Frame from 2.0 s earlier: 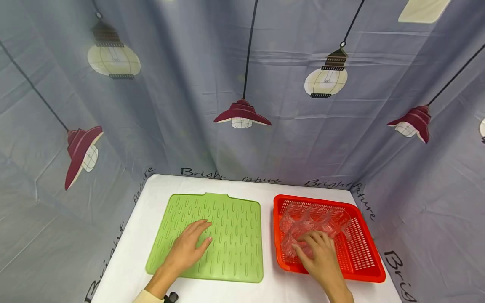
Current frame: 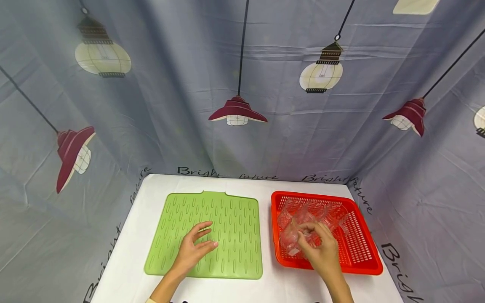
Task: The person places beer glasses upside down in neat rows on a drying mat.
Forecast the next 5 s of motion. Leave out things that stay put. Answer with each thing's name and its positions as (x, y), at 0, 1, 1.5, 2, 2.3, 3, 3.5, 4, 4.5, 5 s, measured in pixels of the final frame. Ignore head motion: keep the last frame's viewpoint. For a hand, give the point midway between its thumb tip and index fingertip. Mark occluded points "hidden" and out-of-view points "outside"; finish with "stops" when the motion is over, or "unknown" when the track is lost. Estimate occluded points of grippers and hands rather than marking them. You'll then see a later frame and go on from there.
clear glass beer mug: (293, 233) (274, 225) (254, 227) (250, 228) (250, 227) (245, 226) (241, 225) (239, 224) (231, 222) (208, 210)
left hand: (221, 233) (232, 234) (244, 233) (248, 235) (246, 235) (232, 226) (226, 221) (226, 219) (220, 218) (206, 205)
right hand: (307, 232) (283, 227) (268, 228) (264, 229) (267, 227) (274, 230) (266, 241) (263, 240) (267, 233) (282, 232)

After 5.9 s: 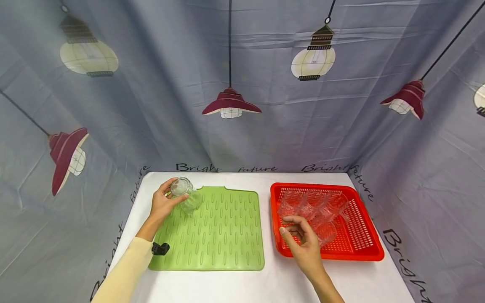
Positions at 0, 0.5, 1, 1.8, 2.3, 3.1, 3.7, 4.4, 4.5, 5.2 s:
left hand: (187, 186) (187, 185) (186, 182) (187, 179) (187, 180) (184, 180) (175, 189) (192, 211) stops
right hand: (289, 225) (291, 226) (291, 226) (291, 225) (290, 226) (291, 225) (302, 223) (321, 220) (322, 219) (326, 219)

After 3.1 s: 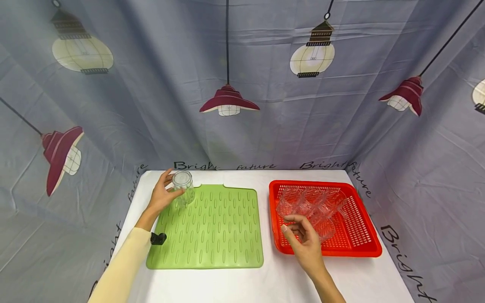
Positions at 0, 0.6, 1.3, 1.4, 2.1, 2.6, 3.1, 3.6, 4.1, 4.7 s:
clear glass beer mug: (324, 230) (324, 230) (324, 230) (324, 230) (324, 230) (318, 230) (318, 230) (318, 229) (318, 221) (311, 214)
left hand: (182, 179) (174, 188) (190, 210) (191, 210) (191, 214) (192, 216) (196, 218) (199, 219) (202, 219) (208, 222)
right hand: (291, 224) (301, 221) (320, 218) (321, 217) (325, 217) (324, 219) (325, 222) (328, 220) (330, 214) (321, 207)

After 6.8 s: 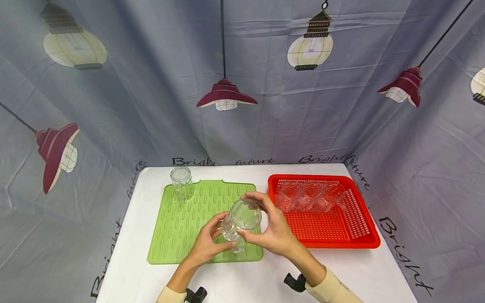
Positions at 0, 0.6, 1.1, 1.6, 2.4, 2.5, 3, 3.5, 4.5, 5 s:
clear glass beer mug: (242, 220) (242, 219) (243, 219) (244, 222) (242, 224) (241, 223) (232, 216) (214, 195) (209, 187) (210, 187)
left hand: (239, 228) (236, 227) (230, 224) (229, 219) (230, 216) (230, 216) (226, 210) (213, 190) (213, 181) (214, 181)
right hand: (248, 214) (258, 211) (268, 214) (263, 226) (258, 228) (258, 228) (262, 225) (277, 224) (297, 223) (303, 223)

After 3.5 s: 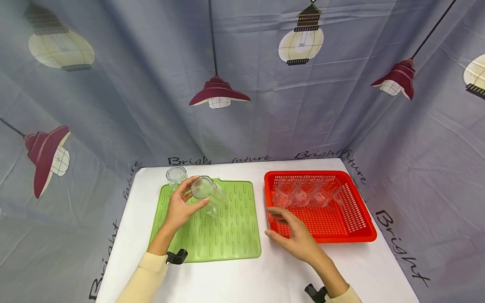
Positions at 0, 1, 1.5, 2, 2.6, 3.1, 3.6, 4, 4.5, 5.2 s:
clear glass beer mug: (209, 194) (204, 186) (206, 186) (206, 184) stops
left hand: (209, 189) (208, 180) (210, 180) (210, 177) (208, 177) (205, 178) (204, 195) (211, 205) (215, 214) (213, 218)
right hand: (273, 221) (292, 219) (298, 219) (300, 218) (300, 218) (300, 218) (298, 215) (298, 212) (301, 200) (296, 187)

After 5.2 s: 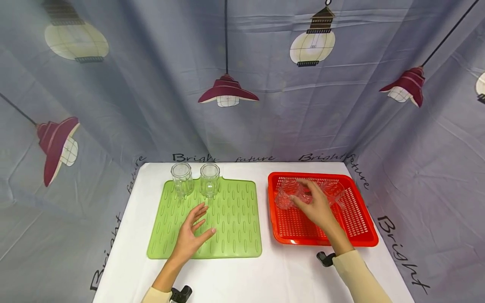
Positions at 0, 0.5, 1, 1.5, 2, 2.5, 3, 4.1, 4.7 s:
clear glass beer mug: (287, 194) (287, 194) (288, 193) (289, 193) (292, 192) (295, 189) (295, 190) (270, 198) (252, 212)
right hand: (300, 189) (297, 185) (296, 185) (297, 186) (299, 186) (305, 182) (305, 183) (280, 193) (264, 205)

